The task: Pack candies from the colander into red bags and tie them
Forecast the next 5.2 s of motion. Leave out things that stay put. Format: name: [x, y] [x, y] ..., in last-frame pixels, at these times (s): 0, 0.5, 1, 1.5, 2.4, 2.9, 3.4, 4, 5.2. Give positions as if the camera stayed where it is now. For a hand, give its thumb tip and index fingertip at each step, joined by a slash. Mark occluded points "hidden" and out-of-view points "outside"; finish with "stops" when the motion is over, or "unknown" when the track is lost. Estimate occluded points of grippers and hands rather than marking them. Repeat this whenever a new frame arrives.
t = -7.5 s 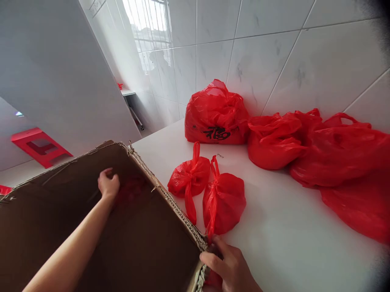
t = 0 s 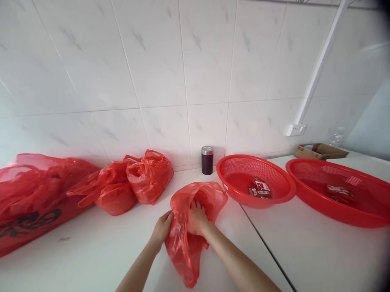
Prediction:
loose translucent red plastic bag: [186, 231] [170, 230] [172, 224] [176, 218] hidden hidden hidden hidden hidden
bunch of crumpled red bags: hidden [212, 224] [207, 184] [191, 196] stops
small red plastic bag: hidden hidden hidden [198, 164] [189, 248] [192, 258] [185, 278] outside outside
handful of wrapped candies: [260, 189] [260, 189] [260, 189] [260, 189] [260, 189] [260, 189] [260, 189] [260, 189] [258, 221]
left hand: [174, 211]/[177, 212] [149, 210]/[150, 207] unknown
right hand: [181, 223]/[183, 203] [220, 221]/[217, 211] [213, 187]/[214, 175] [208, 169]/[206, 163] [221, 232]/[217, 225] [221, 238]/[220, 230] outside/[196, 279] outside [262, 236]/[249, 209]

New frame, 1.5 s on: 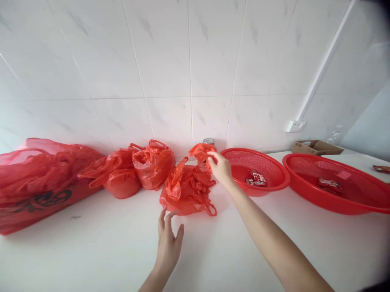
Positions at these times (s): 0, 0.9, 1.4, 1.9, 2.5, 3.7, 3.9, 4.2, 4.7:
small red plastic bag: [200, 154] [192, 225] [194, 232] [188, 248] [189, 269] [200, 275] [201, 278] [201, 276] [203, 272]
handful of wrapped candies: [257, 179] [257, 179] [257, 179] [257, 179] [257, 179] [253, 207] [251, 210] [250, 214] [258, 195]
left hand: [180, 226]/[179, 214] [167, 216]/[171, 219] [206, 253]/[201, 231] [165, 233]/[171, 231] [173, 259]/[182, 250] [167, 279]/[170, 251] [169, 279]/[172, 251] [170, 282]/[173, 252] [173, 279]/[174, 247]
right hand: [210, 159]/[207, 154] [220, 212]/[217, 207] [221, 215]/[219, 210] [204, 268]/[197, 249] [222, 269]/[211, 282] [256, 219]/[245, 197] [257, 223]/[243, 202] [256, 221]/[245, 209] [259, 194]/[254, 192]

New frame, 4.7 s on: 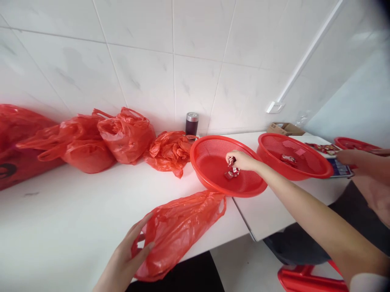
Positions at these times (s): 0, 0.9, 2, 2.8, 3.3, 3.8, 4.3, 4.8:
small red plastic bag: [179, 230] [173, 228] [172, 232] [171, 220] [164, 186] [160, 203] [151, 223] [149, 214]
small red colander: [229, 165] [229, 165] [229, 171] [295, 157] stops
handful of wrapped candies: [233, 167] [181, 220] [181, 220] [177, 211] hidden hidden hidden hidden
left hand: [151, 238]/[151, 214] [146, 232]/[139, 206] [146, 236]/[145, 237] [116, 225]/[114, 231] [107, 146]/[107, 160] [99, 141]/[113, 141] [160, 167]/[148, 183] [150, 193]/[155, 196]
right hand: [234, 166]/[230, 165] [218, 175]/[211, 165] [224, 212]/[212, 196] [231, 184]/[229, 189] [213, 126]/[215, 137] [198, 135]/[203, 137] [122, 163]/[133, 154] [155, 174]/[151, 169]

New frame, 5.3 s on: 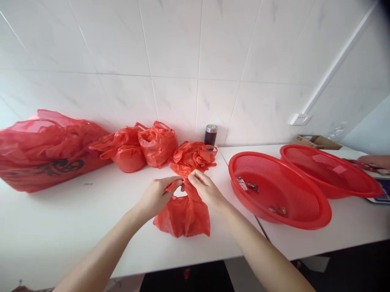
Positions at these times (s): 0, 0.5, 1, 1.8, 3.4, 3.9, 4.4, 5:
small red plastic bag: [183, 215] [185, 210] [186, 207] [186, 202] [8, 222] [17, 219] [30, 216] [30, 216]
left hand: [179, 182]/[186, 181] [160, 209]/[165, 208] [170, 193]/[172, 194] [166, 195]/[169, 195] [22, 213]/[7, 220] unknown
right hand: [186, 178]/[186, 185] [204, 188]/[206, 193] [199, 193]/[200, 194] [208, 191]/[205, 190] unknown

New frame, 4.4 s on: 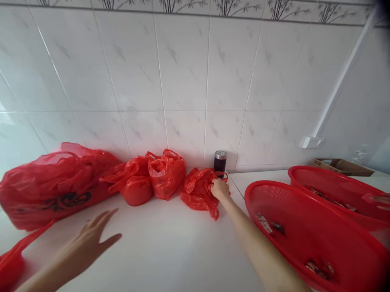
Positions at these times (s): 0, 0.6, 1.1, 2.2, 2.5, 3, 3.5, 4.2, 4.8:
small red plastic bag: hidden [194, 168] [202, 190] [194, 291] [193, 285] outside [198, 291] [208, 277] [206, 286]
left hand: [124, 229]/[123, 208] [207, 247]/[203, 217] [187, 212]/[170, 196] [159, 281]/[162, 281] [165, 286]/[162, 262] [172, 276]/[185, 258] [160, 278]/[160, 253] [177, 276]/[179, 260] [171, 280]/[175, 264]
right hand: [212, 183]/[211, 182] [204, 164]/[200, 161] [215, 183]/[214, 180] [246, 258]/[233, 232] [224, 240]/[225, 222] outside outside/[214, 270] [248, 277]/[224, 261] [318, 270]/[307, 248]

